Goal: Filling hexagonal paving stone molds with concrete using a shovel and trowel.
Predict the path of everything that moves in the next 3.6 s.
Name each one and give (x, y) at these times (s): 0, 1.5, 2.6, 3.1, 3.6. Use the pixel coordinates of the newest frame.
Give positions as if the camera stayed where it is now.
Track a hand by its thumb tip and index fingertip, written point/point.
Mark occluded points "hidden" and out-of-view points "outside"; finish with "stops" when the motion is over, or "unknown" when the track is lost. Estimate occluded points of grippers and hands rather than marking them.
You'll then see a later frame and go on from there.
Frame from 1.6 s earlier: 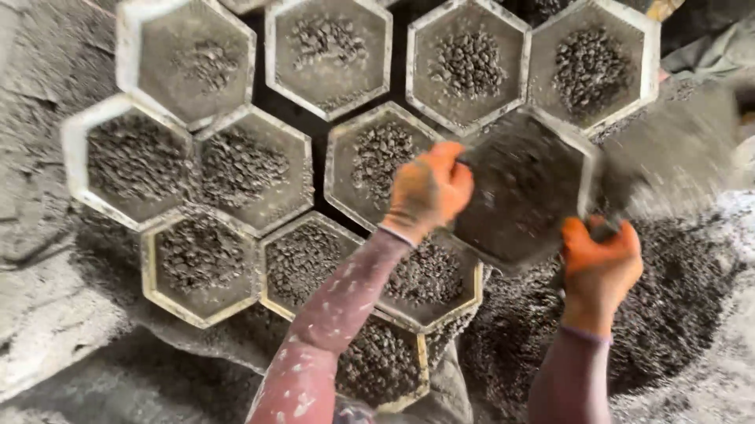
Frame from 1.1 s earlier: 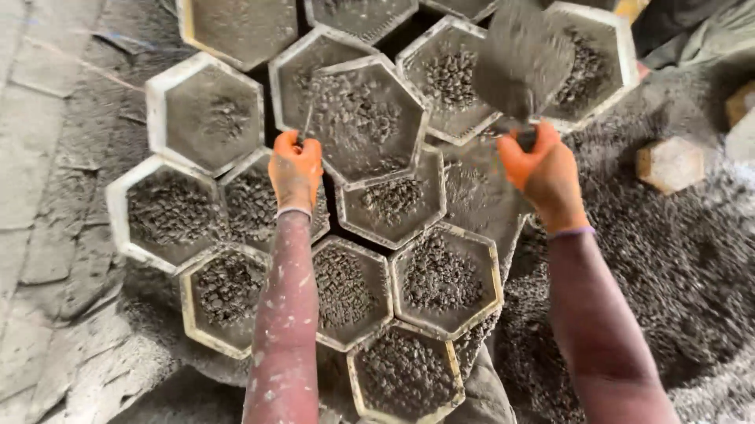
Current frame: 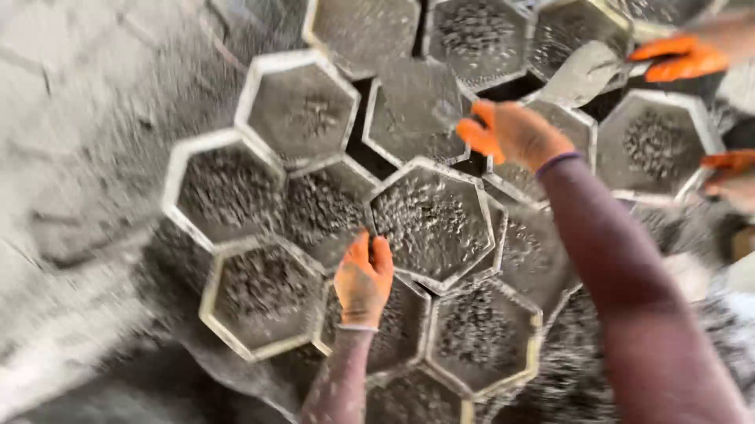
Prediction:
steel trowel: (427, 108) (558, 315) (532, 257) (440, 169) (562, 417)
whitish hexagonal mold with concrete: (431, 224) (442, 139) (454, 146) stops
left hand: (379, 243)/(367, 234) (398, 134)/(388, 142) (382, 390)/(375, 369) (378, 411)/(371, 391) (376, 411)/(369, 390)
right hand: (457, 137)/(474, 132) (558, 361)/(548, 364) (526, 311)/(534, 307) (443, 205)/(448, 221) outside

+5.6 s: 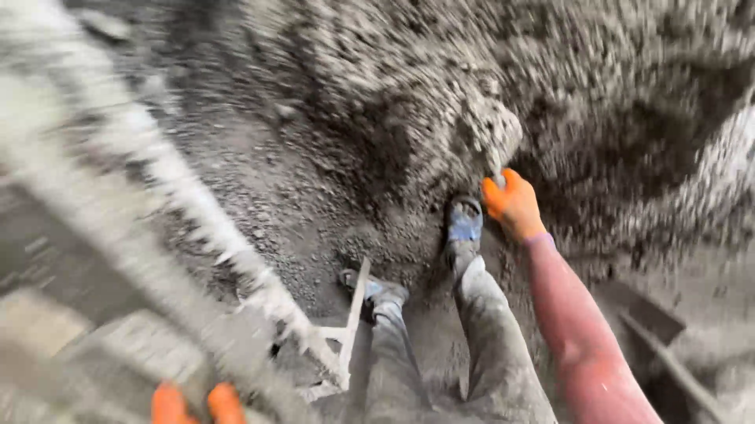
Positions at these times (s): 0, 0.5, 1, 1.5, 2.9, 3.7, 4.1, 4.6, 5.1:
steel trowel: (491, 144) (157, 316) outside outside outside (387, 283) (472, 246) (430, 309) (394, 348)
right hand: (485, 182)/(489, 186) (220, 379)/(251, 372) outside outside (25, 104)/(52, 111) (406, 309)/(425, 320) (488, 285)/(504, 284) (456, 339)/(469, 332) (420, 379)/(438, 368)

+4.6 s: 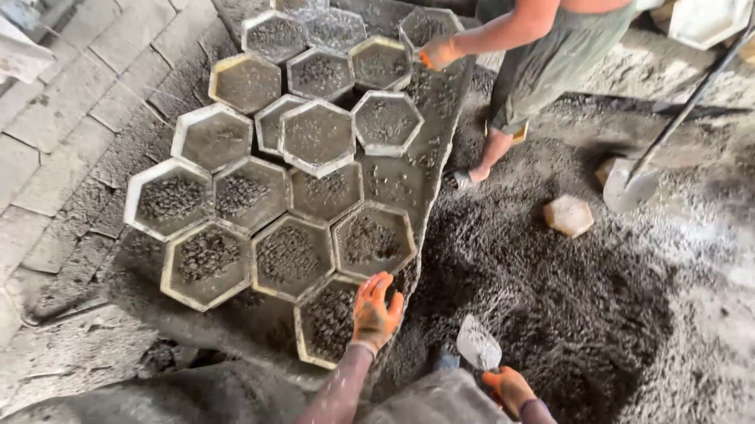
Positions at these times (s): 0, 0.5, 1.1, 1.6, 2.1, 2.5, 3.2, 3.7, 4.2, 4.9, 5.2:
steel trowel: (480, 347) (468, 337) (469, 343) (468, 345) (470, 347) (467, 322) (378, 286) (389, 247) (390, 249) (365, 273) (367, 285)
yellowish hexagonal mold with concrete: (333, 322) (333, 322) (333, 322) (333, 322) (333, 322) (333, 322) (341, 326) (343, 328) (338, 327) (341, 328) (339, 341)
left hand: (398, 296)/(390, 278) (345, 362)/(340, 354) (349, 361)/(344, 350) (325, 359)/(312, 351) (310, 365)/(292, 360) (301, 351)/(292, 344) (304, 331)/(297, 332) (305, 330)/(298, 332) (301, 331)/(296, 333) (303, 329)/(297, 335) (301, 336)/(298, 340)
right hand: (485, 374)/(489, 380) (472, 364)/(479, 371) (473, 370)/(480, 375) (474, 375)/(479, 376) (476, 377)/(481, 378) (473, 358)/(478, 357) (388, 325)/(397, 321) (411, 259)/(422, 262) (412, 263)/(430, 257) (372, 312)/(380, 301) (371, 317)/(382, 313)

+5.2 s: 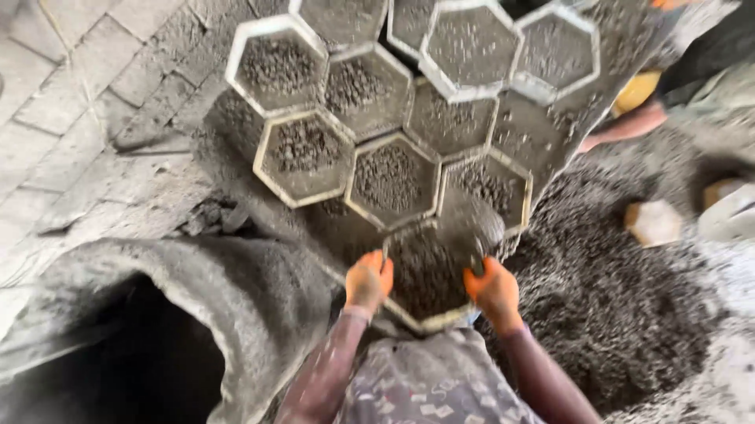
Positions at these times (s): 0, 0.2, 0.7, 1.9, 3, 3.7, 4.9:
steel trowel: (471, 230) (490, 219) (512, 112) (447, 193) (452, 169) stops
yellowish hexagonal mold with concrete: (428, 276) (433, 270) (448, 166) (443, 171) stops
left hand: (389, 256)/(383, 258) (391, 252)/(383, 255) (406, 160)/(396, 161) (404, 250)/(394, 231) (383, 270)/(374, 255) (390, 268)/(383, 253) (386, 272)/(379, 257)
right hand: (467, 265)/(477, 263) (479, 265)/(490, 262) (512, 160)/(522, 158) (455, 250)/(471, 242) (470, 195)/(483, 198) (458, 214)/(462, 224) (459, 212)/(462, 224)

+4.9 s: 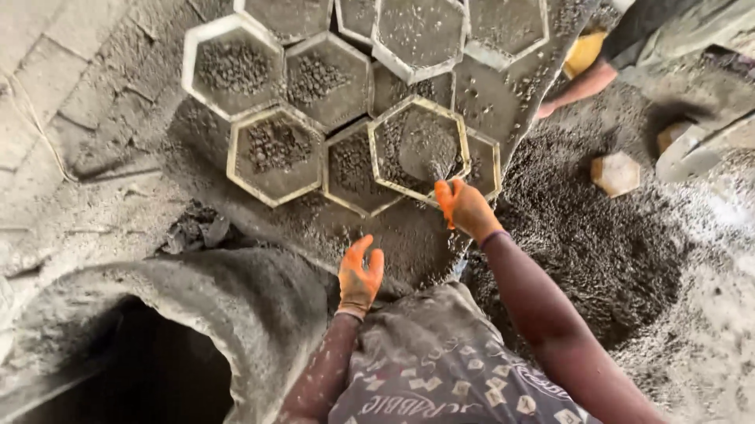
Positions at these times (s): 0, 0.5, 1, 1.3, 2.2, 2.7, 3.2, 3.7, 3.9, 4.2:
steel trowel: (429, 151) (427, 151) (432, 155) (431, 158) (513, 193) (510, 199) (496, 144) (506, 126) (562, 107) (614, 7)
yellowish hexagonal mold with concrete: (419, 148) (419, 148) (419, 148) (419, 148) (419, 148) (419, 148) (425, 153) (463, 157) (512, 129) (548, 21)
left hand: (379, 256)/(370, 242) (381, 249)/(371, 235) (380, 244)/(373, 235) (384, 247)/(380, 239) (385, 228)/(377, 217) (387, 205)/(375, 195) (385, 161)/(374, 150) (419, 163)/(412, 164) (471, 125)/(465, 127) (488, 22)/(484, 21)
right hand: (441, 187)/(446, 199) (436, 186)/(440, 200) (443, 186)/(443, 202) (441, 186)/(442, 199) (499, 218)/(494, 227) (491, 230)/(489, 238) (475, 183)/(474, 185) (495, 168)/(495, 169) (537, 149)/(537, 154) (571, 51)/(574, 52)

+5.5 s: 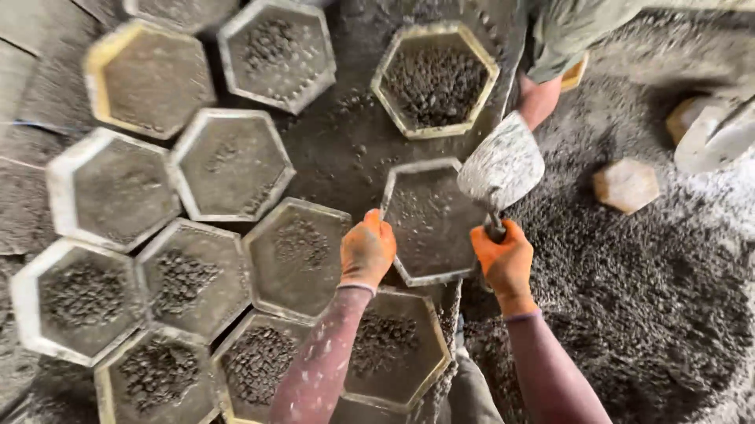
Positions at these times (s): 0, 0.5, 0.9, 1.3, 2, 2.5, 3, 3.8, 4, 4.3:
steel trowel: (500, 171) (512, 40) (559, 97) (556, 313) (469, 311) (460, 311) (465, 294) (478, 179) (475, 211) (435, 328)
whitish hexagonal mold with concrete: (434, 221) (425, 88) (431, 97) (431, 97) (431, 97) (431, 97) hidden hidden hidden hidden
gray hexagonal mold with concrete: (300, 258) (300, 258) (300, 258) (300, 258) (302, 246) (350, 208) (363, 189) stops
beige hexagonal mold with concrete: (392, 347) (392, 347) (392, 347) (392, 347) (392, 347) (392, 347) (392, 347) (395, 247) stops
left hand: (382, 221)/(378, 213) (373, 85)/(364, 80) (323, 239)/(307, 226) (270, 300)/(247, 296) (268, 268)/(257, 279) (314, 244)/(324, 246) (345, 250)/(332, 238) (334, 237)/(331, 234) (303, 368)/(282, 350) outside
right hand: (478, 224)/(484, 229) (483, 73)/(491, 69) (523, 138)/(527, 139) (535, 352)/(534, 356) (460, 366)/(460, 361) (442, 367)/(444, 360) (439, 356)/(444, 359) (450, 235)/(462, 228) (456, 256)/(466, 259) (433, 381)/(440, 389)

